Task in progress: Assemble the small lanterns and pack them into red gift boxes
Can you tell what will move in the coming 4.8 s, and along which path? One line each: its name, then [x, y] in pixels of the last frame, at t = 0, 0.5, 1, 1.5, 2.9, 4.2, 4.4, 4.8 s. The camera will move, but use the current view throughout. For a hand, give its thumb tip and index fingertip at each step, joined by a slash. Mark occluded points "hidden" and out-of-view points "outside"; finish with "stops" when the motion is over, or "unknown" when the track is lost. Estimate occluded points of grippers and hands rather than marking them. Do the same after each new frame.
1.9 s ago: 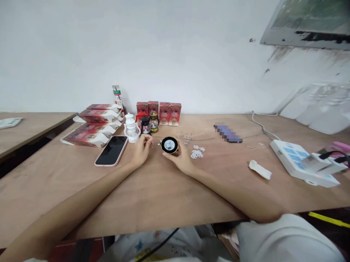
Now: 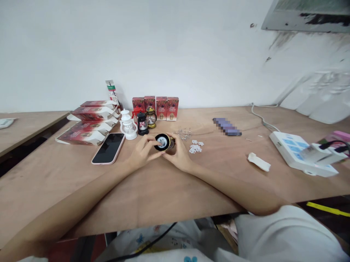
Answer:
small gold lantern: [165, 143] [171, 143] [177, 139] stops
left hand: [163, 152]/[161, 145] [156, 141]/[155, 138] [157, 140]/[156, 140] [169, 136]/[167, 137] [164, 144]/[165, 145] [161, 137]/[161, 138] [167, 136]/[165, 137] [173, 143]/[171, 143]
right hand: [161, 152]/[166, 134] [166, 147]/[172, 133] [171, 143]/[176, 133] [169, 144]/[174, 135] [171, 143]/[177, 135] [170, 144]/[176, 135] stops

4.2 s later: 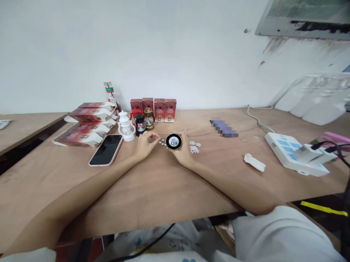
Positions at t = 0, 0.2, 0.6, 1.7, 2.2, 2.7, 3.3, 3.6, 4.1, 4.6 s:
small gold lantern: [174, 141] [174, 142] [174, 142] [176, 139] [197, 127] [183, 137] [173, 146] [172, 146] [171, 149] [169, 151]
small white battery cover: hidden hidden hidden hidden hidden [177, 157] [168, 140] [168, 143] [169, 149] [169, 151]
left hand: [159, 139]/[159, 139] [165, 137]/[163, 138] [171, 144]/[169, 144] [171, 151]/[174, 143] [189, 154]/[191, 150] [175, 157]/[175, 157] [168, 143]/[168, 142] [166, 142]/[167, 141] [168, 147]/[169, 147] [170, 149]/[170, 146]
right hand: [168, 145]/[174, 137] [168, 145]/[174, 137] [168, 145]/[172, 137] [175, 142]/[177, 134] [193, 130]/[199, 123] [176, 138]/[183, 130] [164, 149]/[170, 140] [164, 150]/[169, 141] [163, 152]/[167, 143] [163, 153]/[166, 144]

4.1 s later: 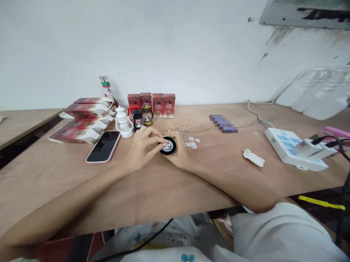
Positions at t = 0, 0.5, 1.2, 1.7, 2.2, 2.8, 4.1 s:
small gold lantern: [168, 146] [167, 147] [166, 149] [169, 144] [162, 138] [163, 139] [158, 147]
left hand: [165, 143]/[167, 143] [167, 145]/[168, 142] [168, 148]/[167, 143] [165, 156]/[164, 150] [161, 152]/[155, 151] [162, 154]/[163, 149] [159, 154]/[159, 139]
right hand: [160, 148]/[165, 139] [161, 149]/[164, 140] [163, 150]/[165, 140] [160, 150]/[171, 130] [163, 146]/[169, 128] [165, 151]/[165, 131] [175, 138]/[172, 133]

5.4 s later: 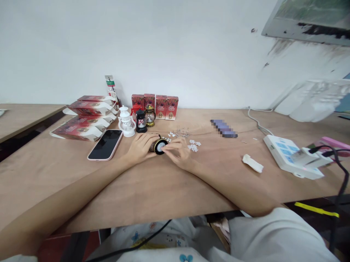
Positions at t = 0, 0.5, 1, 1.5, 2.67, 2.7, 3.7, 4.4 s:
small gold lantern: [159, 146] [158, 146] [158, 144] [158, 145] [154, 143] [154, 143] [147, 136] [149, 134]
left hand: [160, 152]/[160, 139] [160, 153]/[159, 139] [160, 152]/[159, 137] [159, 152]/[159, 138] [155, 149]/[156, 135] [155, 149]/[156, 135] [152, 141]/[145, 129] [144, 135]/[142, 130]
right hand: [164, 149]/[162, 148] [164, 148]/[163, 149] [165, 147]/[163, 148] [164, 148]/[162, 151] [184, 134]/[180, 130] [185, 133]/[181, 129] [202, 126]/[202, 122] [166, 153]/[165, 149]

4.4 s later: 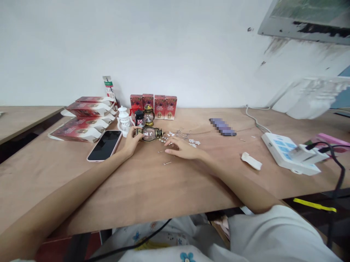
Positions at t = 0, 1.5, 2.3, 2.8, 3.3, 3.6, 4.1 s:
small gold lantern: [149, 134] [155, 140] stops
left hand: [144, 135]/[141, 130] [148, 136]/[145, 135] [151, 133]/[148, 133] stops
right hand: [166, 153]/[164, 148] [164, 148]/[165, 136] [164, 150]/[165, 138] [164, 152]/[165, 138] [165, 150]/[165, 136] stops

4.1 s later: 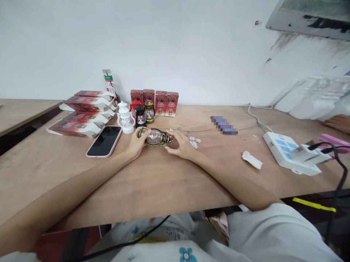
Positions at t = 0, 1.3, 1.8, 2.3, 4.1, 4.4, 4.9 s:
red gift box with open flaps: [74, 125] [74, 125] [66, 124] [70, 124] hidden [144, 151] [125, 150]
left hand: [152, 130]/[148, 130] [163, 150]/[160, 139] [114, 126]/[119, 112] [109, 122]/[109, 111] unknown
right hand: [165, 146]/[165, 132] [163, 152]/[149, 145] [163, 151]/[155, 147] [162, 151]/[156, 148] [160, 157]/[155, 155] [157, 167]/[153, 160] [156, 166]/[150, 161]

